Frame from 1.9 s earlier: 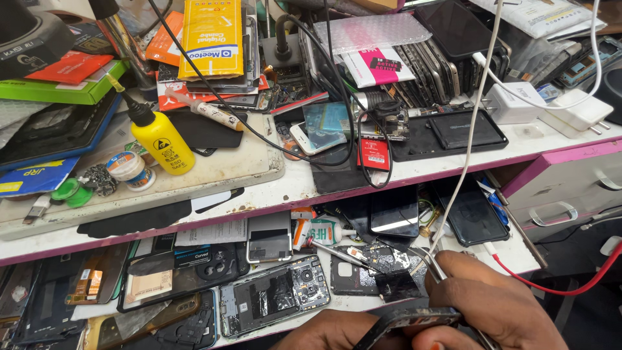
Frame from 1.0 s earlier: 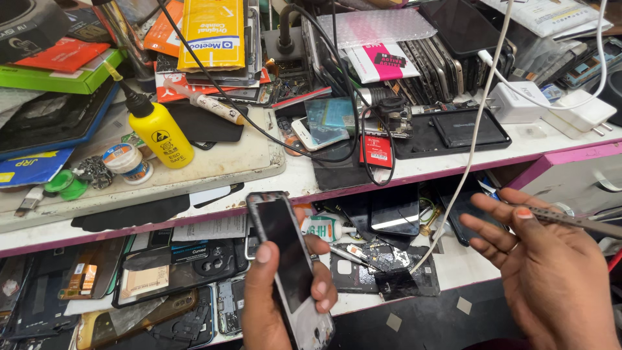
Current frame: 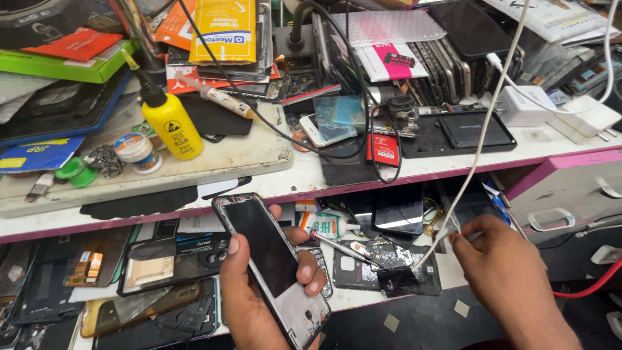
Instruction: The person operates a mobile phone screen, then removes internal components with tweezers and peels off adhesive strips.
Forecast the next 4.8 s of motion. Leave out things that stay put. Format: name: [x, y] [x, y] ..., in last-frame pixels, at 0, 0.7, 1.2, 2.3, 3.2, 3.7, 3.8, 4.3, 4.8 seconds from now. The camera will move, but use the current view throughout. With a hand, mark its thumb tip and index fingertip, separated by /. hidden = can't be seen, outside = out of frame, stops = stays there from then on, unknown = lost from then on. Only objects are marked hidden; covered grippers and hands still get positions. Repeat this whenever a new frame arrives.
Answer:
phone frame without display: [272, 269] [268, 271] [269, 277] [236, 285] [312, 284] [309, 278] [308, 277] [311, 274] [318, 273]
metal tweezers: [451, 215] [432, 206] stops
small white cleaning cloth: hidden hidden hidden [344, 240] [412, 245] [395, 256] [395, 260] [387, 276] [385, 293]
left hand: [230, 238]/[271, 213] [224, 244]/[267, 210] [236, 247]/[290, 242] [193, 254]/[256, 247] [276, 266]/[328, 239] [264, 256]/[330, 242] [263, 258]/[321, 238] [267, 255]/[323, 228] [282, 254]/[353, 253]
right hand: [457, 239]/[467, 235] [411, 248]/[411, 239] [308, 266]/[315, 226] [382, 295]/[384, 233] [455, 230]/[451, 221] [439, 255]/[435, 231] [440, 263]/[431, 237] [422, 275]/[413, 254] [396, 275]/[385, 258]

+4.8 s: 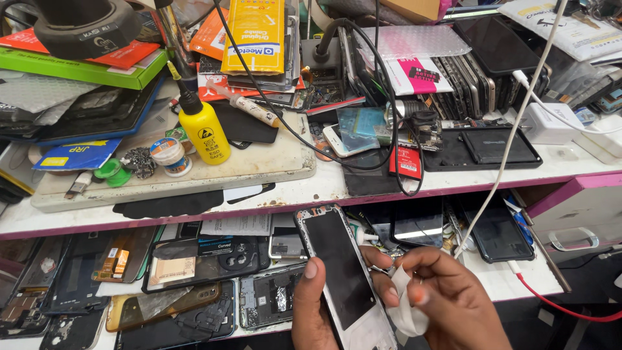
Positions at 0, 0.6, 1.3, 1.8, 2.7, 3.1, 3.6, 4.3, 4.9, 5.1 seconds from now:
phone frame without display: [344, 280] [409, 291] [432, 298] [436, 291] [424, 281] [421, 290] [428, 289] [435, 290] [444, 305] [440, 304]
small white cleaning cloth: [406, 303] [480, 286] [504, 287] [494, 277] [468, 266] [469, 276] [463, 273] [486, 279] [478, 332] [470, 325]
left hand: [309, 260]/[378, 262] [375, 279]/[395, 223] [401, 289]/[439, 253] [430, 316]/[423, 247] [434, 306]/[411, 241] [404, 292]/[417, 245] [416, 302]/[422, 252] [428, 313]/[431, 262] [449, 342]/[451, 278] [451, 344]/[444, 275]
right hand: [418, 286]/[407, 268] [485, 263]/[486, 250] [477, 283]/[481, 266] [483, 278]/[492, 259] [471, 276]/[476, 258] [460, 279]/[459, 260] [461, 276]/[456, 262] [457, 276]/[466, 263] [462, 293]/[447, 292] [458, 289]/[453, 283]

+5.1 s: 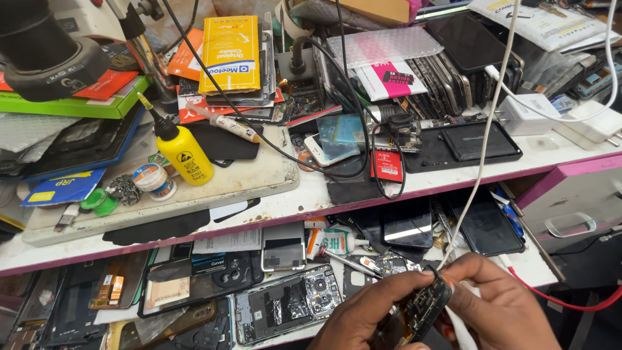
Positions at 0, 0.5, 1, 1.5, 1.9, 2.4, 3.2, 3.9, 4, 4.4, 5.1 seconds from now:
phone frame without display: [421, 309] [422, 314] [416, 318] [412, 300] [367, 294] [374, 305] [385, 302] [384, 301] [390, 303] [407, 321] [401, 327]
small white cleaning cloth: [461, 326] [459, 323] [477, 308] [474, 324] [487, 298] [483, 310] [510, 322] [492, 322] [489, 321] [450, 311] [416, 293]
left hand: [431, 349]/[425, 279] outside/[427, 281] outside/[422, 284] [412, 333]/[411, 270] [321, 297]/[381, 245] [325, 316]/[411, 284] [298, 297]/[377, 265] [333, 287]/[392, 260] [337, 287]/[394, 263] [380, 299]/[415, 281] [384, 292]/[416, 283]
right hand: [447, 290]/[442, 284] [447, 292]/[443, 283] [446, 295]/[454, 288] [452, 274]/[438, 277] [494, 283]/[477, 279] [489, 299]/[454, 261] [507, 329]/[493, 298] [494, 318]/[496, 312] [469, 320]/[478, 306] [446, 297]/[449, 283] [418, 297]/[413, 277]

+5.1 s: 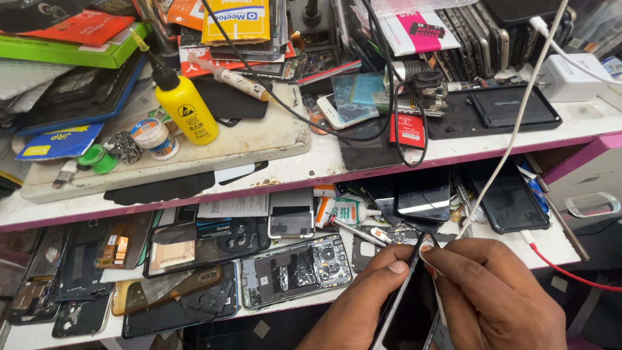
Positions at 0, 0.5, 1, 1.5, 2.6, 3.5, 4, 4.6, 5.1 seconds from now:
phone frame without display: [413, 301] [399, 287] [402, 298] [408, 296] [374, 274] [315, 266] [307, 267] [346, 269] [385, 278]
small white cleaning cloth: [432, 267] [378, 308] [408, 276] [416, 286] hidden hidden hidden [384, 295] [419, 267]
left hand: [397, 264]/[432, 257] [379, 256]/[410, 245] [386, 265]/[416, 259] [397, 267]/[424, 261] [356, 236]/[379, 228] [298, 234]/[332, 211] [277, 229]/[327, 210] [326, 237]/[355, 207] [373, 253]/[400, 225]
right hand: [435, 271]/[431, 250] [399, 326]/[385, 312] [429, 278]/[422, 262] [433, 280]/[425, 271] [378, 318]/[372, 314] [368, 331]/[370, 331] [374, 330]/[380, 333] [398, 313]/[382, 299] [418, 268]/[421, 262]

